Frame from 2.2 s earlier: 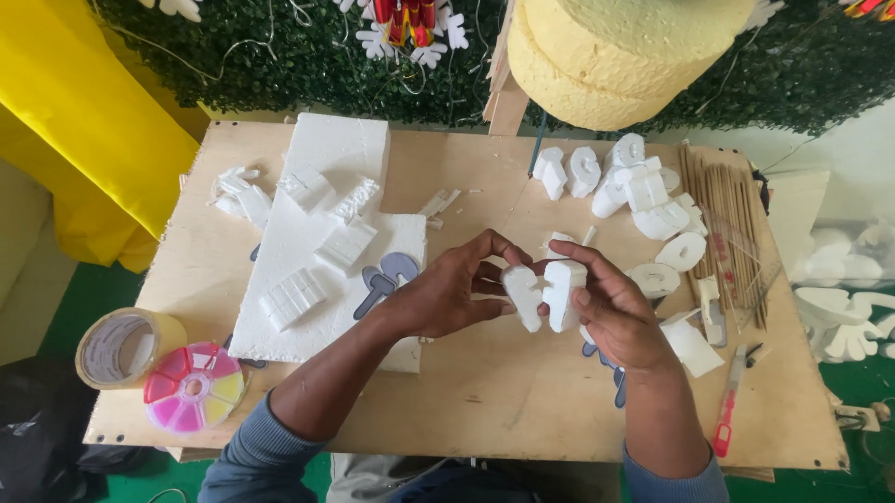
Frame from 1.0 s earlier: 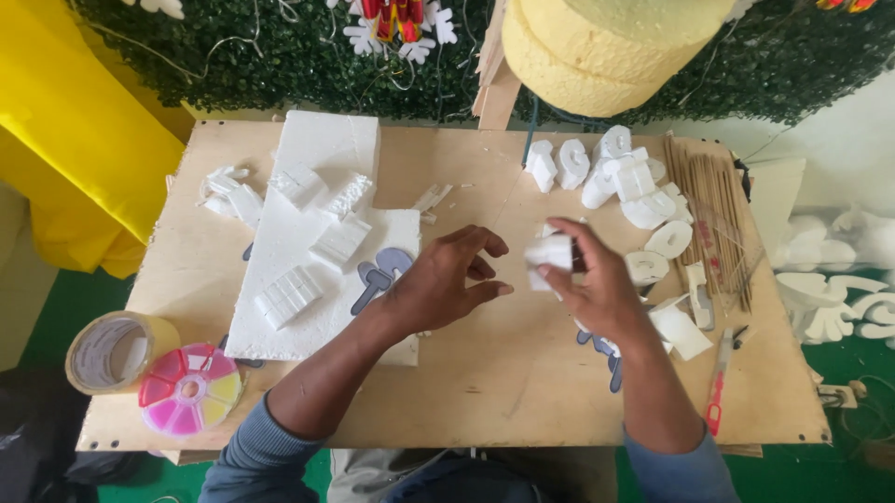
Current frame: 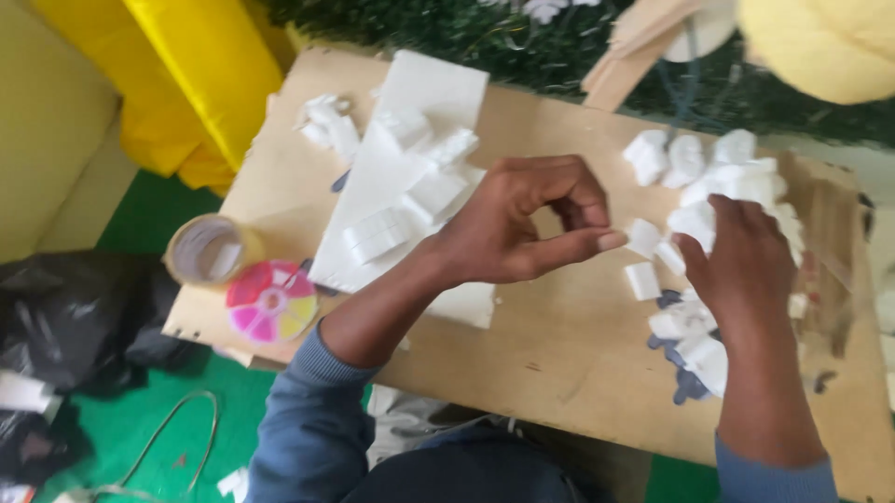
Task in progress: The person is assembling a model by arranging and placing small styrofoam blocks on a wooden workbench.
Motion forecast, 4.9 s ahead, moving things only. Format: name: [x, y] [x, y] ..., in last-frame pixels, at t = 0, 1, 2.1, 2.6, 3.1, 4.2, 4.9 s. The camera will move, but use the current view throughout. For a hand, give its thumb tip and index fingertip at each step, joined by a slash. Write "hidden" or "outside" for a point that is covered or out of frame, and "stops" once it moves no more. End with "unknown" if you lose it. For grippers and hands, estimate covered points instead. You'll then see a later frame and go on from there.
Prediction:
white styrofoam block with a center line: hidden [420, 336] [579, 267] [576, 264] [578, 260] [584, 248] [583, 247]
left hand: [620, 239]/[599, 237] [478, 191]/[466, 200] [557, 260]/[558, 242] [550, 271]/[544, 266] [560, 276]/[554, 265] [558, 272]/[557, 257] [554, 266]/[553, 252]
right hand: [684, 238]/[716, 201] [442, 355]/[437, 339] [603, 283]/[612, 259] [590, 294]/[595, 266] [592, 287]/[595, 268] [591, 284]/[603, 246] [595, 281]/[609, 244]

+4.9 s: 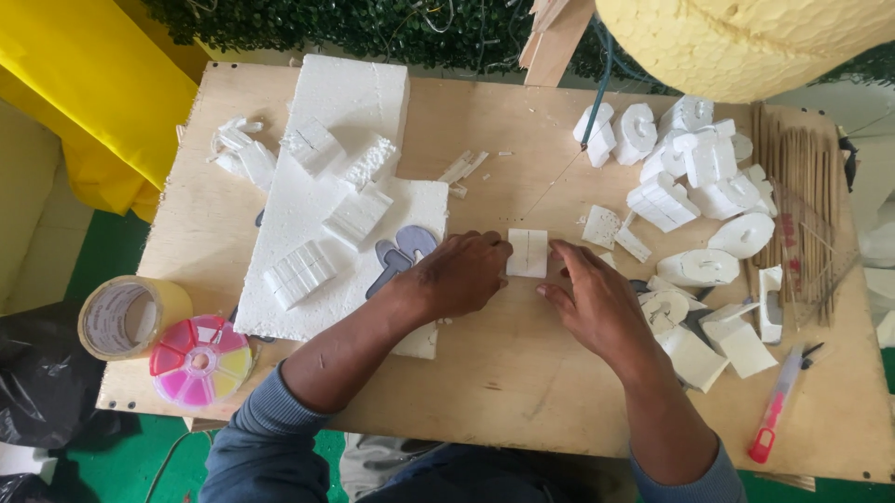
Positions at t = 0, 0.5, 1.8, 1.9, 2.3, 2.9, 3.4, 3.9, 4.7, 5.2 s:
right hand: [543, 290]/[555, 245] [540, 288]/[546, 252] [534, 290]/[537, 250] stops

